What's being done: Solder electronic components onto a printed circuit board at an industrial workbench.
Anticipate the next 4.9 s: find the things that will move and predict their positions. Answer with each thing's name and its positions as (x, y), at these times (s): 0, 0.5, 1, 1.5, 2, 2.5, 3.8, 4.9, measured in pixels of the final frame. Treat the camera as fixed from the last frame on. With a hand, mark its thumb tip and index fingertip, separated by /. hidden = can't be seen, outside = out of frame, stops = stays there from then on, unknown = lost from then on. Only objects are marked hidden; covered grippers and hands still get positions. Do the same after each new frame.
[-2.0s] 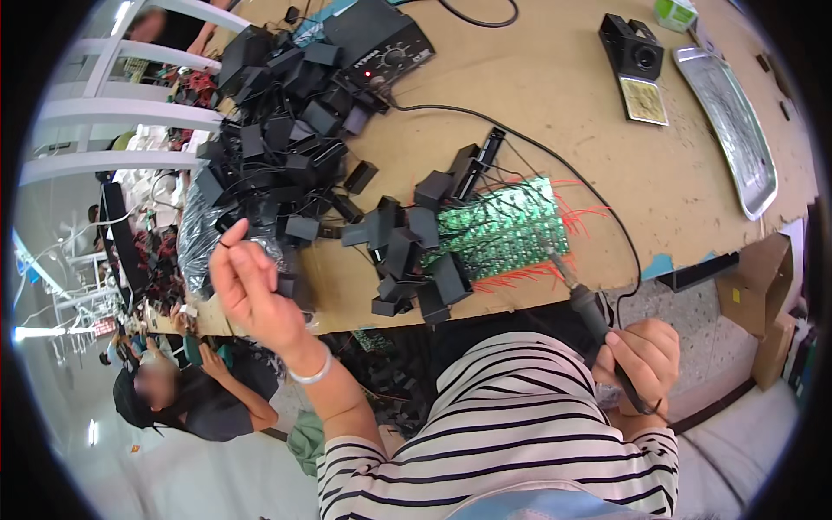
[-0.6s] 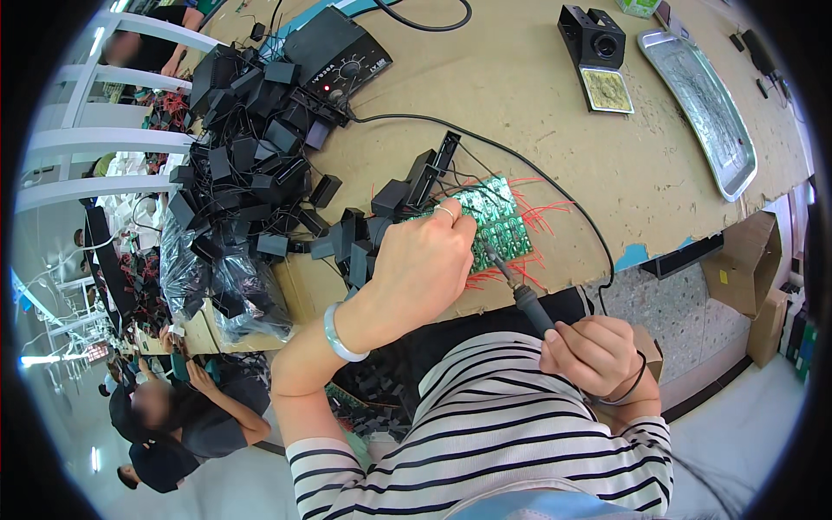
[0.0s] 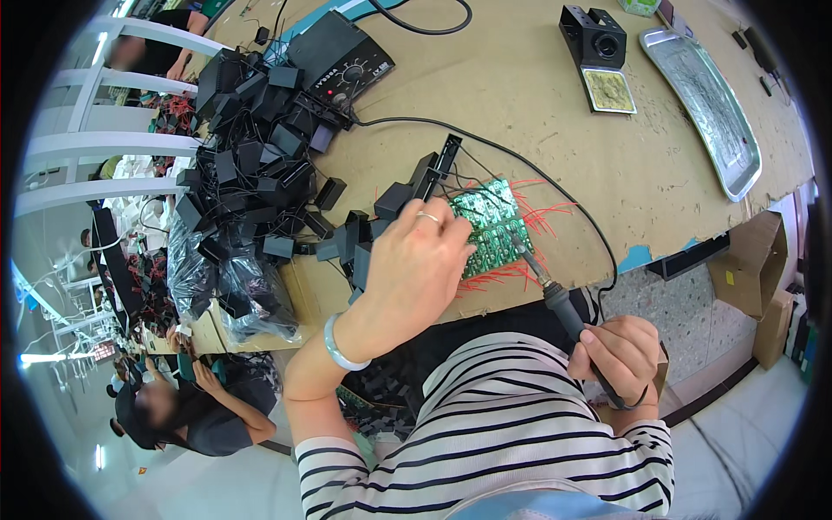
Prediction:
soldering iron: (566, 312) (564, 307) (557, 326) (550, 327) (546, 328) (572, 321) (575, 309) (557, 306)
left hand: (463, 245)/(460, 235) (387, 228)/(388, 218) (446, 249)/(450, 235) (469, 262)/(471, 259) (474, 260)/(473, 257) (471, 262)/(473, 257) (305, 246)/(302, 243) (446, 241)/(462, 226)
right hand: (578, 337)/(584, 334) (580, 334)/(586, 334) (574, 348)/(579, 344) (568, 349)/(572, 345) (565, 350)/(568, 349) (590, 348)/(596, 346) (595, 334)/(601, 334) (576, 327)/(581, 323)

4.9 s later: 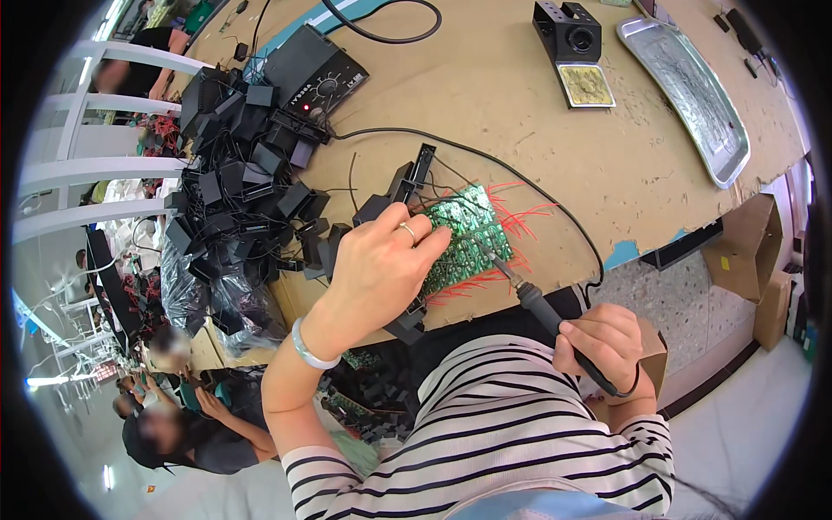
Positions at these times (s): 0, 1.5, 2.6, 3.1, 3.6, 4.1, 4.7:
soldering iron: (539, 308) (533, 309) (532, 308) (553, 307) (556, 308) (568, 306) (562, 316)
left hand: (424, 251)/(439, 235) (421, 264)/(427, 250) (426, 263)/(428, 250) (422, 261)/(433, 239) (423, 259)/(426, 246) (362, 180)/(345, 182) (435, 246)/(440, 241)
right hand: (561, 329)/(565, 325) (552, 333)/(556, 328) (553, 331)/(555, 327) (569, 332)/(574, 328) (573, 333)/(579, 330) (581, 330)/(590, 328) (579, 338)/(586, 336)

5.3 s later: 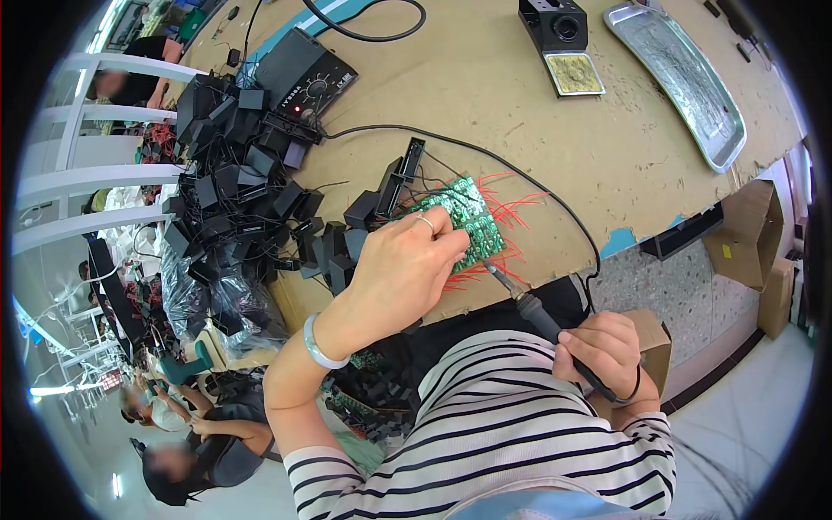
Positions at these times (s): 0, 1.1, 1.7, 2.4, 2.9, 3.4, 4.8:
soldering iron: (539, 318) (562, 313) (537, 320) (559, 314) (560, 314) (580, 305) (685, 224)
left hand: (454, 256)/(455, 251) (458, 258)/(454, 251) (461, 256)/(456, 252) (460, 255)/(456, 252) (453, 257)/(450, 250) (275, 245)/(269, 239) (263, 267)/(247, 251)
right hand: (559, 339)/(564, 336) (579, 341)/(585, 337) (558, 342)/(561, 341) (576, 341)/(583, 337) (576, 340)/(582, 336) (595, 328)/(603, 328) (696, 238)/(696, 244)

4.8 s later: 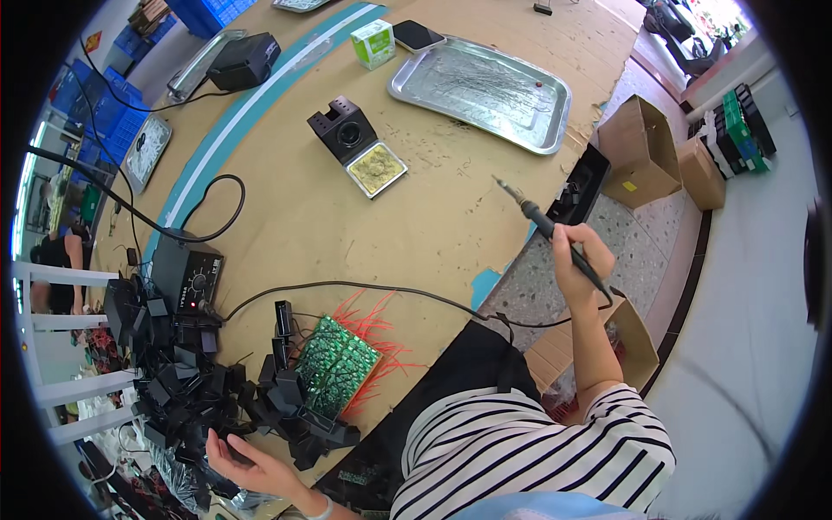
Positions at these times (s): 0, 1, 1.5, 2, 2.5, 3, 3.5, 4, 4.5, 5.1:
soldering iron: (543, 224) (541, 238) (489, 360) (449, 385) (452, 384) (462, 374) (465, 375) (466, 369) (467, 361) (462, 367)
black plastic box with wires: (239, 451) hidden hidden hidden hidden hidden hidden hidden (292, 390) (292, 390)
black plastic box with wires: hidden hidden hidden hidden hidden hidden hidden hidden (266, 425) (257, 451)
left hand: (227, 437)/(210, 429) (324, 382)/(319, 371) (337, 376)/(332, 365) (358, 378)/(355, 373) (359, 376)/(355, 373) unknown
right hand: (560, 227)/(563, 231) (560, 246)/(561, 249) (518, 362)/(520, 366) (477, 391)/(475, 387) (479, 392)/(474, 390) (488, 384)/(486, 380) (492, 388)/(492, 384) (492, 382)/(492, 379) (494, 371)/(495, 367) (489, 378)/(492, 372)

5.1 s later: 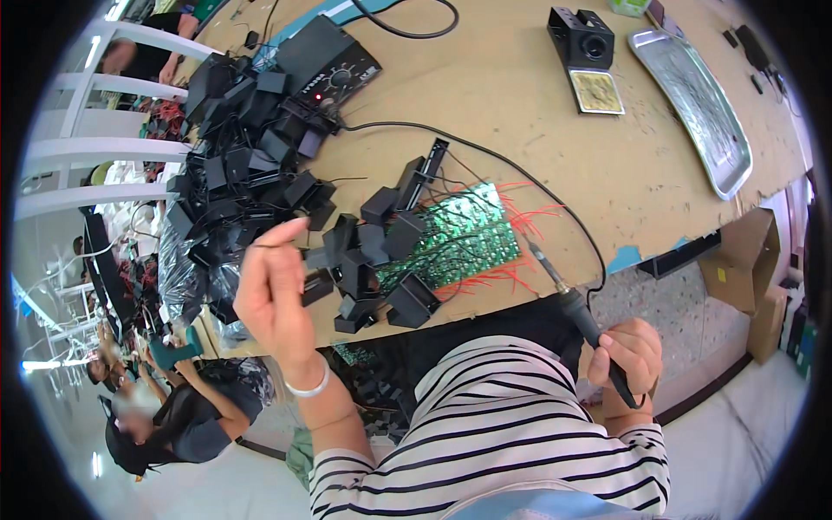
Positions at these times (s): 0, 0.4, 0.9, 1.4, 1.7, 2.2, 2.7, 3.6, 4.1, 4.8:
soldering iron: (582, 318) (566, 312) (554, 305) (557, 307) (578, 303) (579, 310) (572, 318) (557, 324) (581, 320) (593, 315)
left hand: (262, 242)/(274, 220) (457, 249)/(482, 228) (464, 244)/(477, 228) (468, 241)/(477, 229) (465, 240)/(477, 230) (469, 239)/(481, 222) (471, 248)/(492, 240) (477, 262)/(491, 248) (474, 259)/(493, 249) (434, 234)/(444, 210)
right hand: (597, 343)/(606, 340) (580, 337)/(590, 332) (569, 326)/(575, 323) (571, 330)/(578, 327) (589, 330)/(601, 327) (590, 335)/(601, 331) (586, 343)/(596, 339) (574, 349)/(580, 346) (593, 346)/(601, 343) (603, 342)/(613, 342)

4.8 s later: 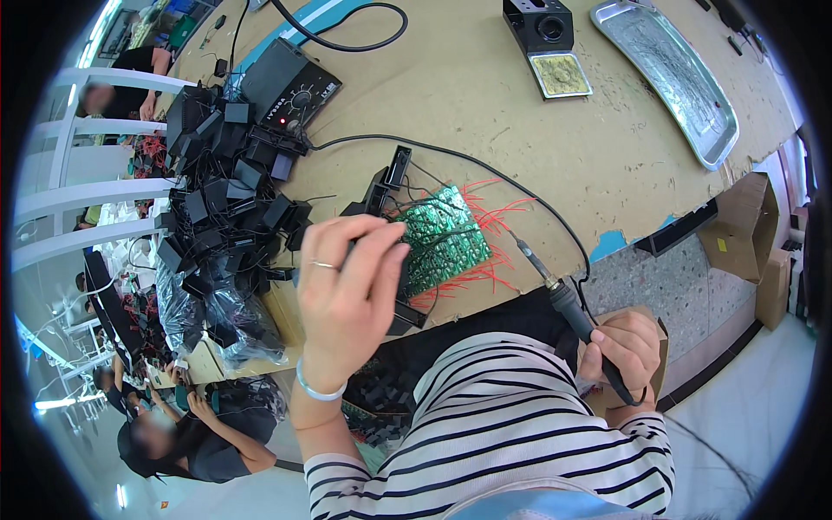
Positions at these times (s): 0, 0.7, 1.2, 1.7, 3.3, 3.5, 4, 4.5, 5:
soldering iron: (572, 309) (547, 323) (536, 322) (552, 322) (581, 316) (584, 301) (575, 308) (560, 300) (544, 296)
left hand: (392, 249)/(395, 226) (449, 266)/(458, 246) (439, 269)/(460, 248) (440, 267)/(459, 245) (445, 266)/(446, 236) (272, 270)/(263, 273) (253, 270)/(253, 269) (401, 242)/(411, 221) (451, 224)/(449, 219)
right hand: (587, 335)/(595, 336) (566, 346)/(572, 344) (556, 344)/(562, 341) (569, 344)/(574, 342) (594, 338)/(601, 337) (602, 327)/(607, 328) (591, 331)/(599, 329) (578, 321)/(586, 320) (565, 315)/(571, 312)

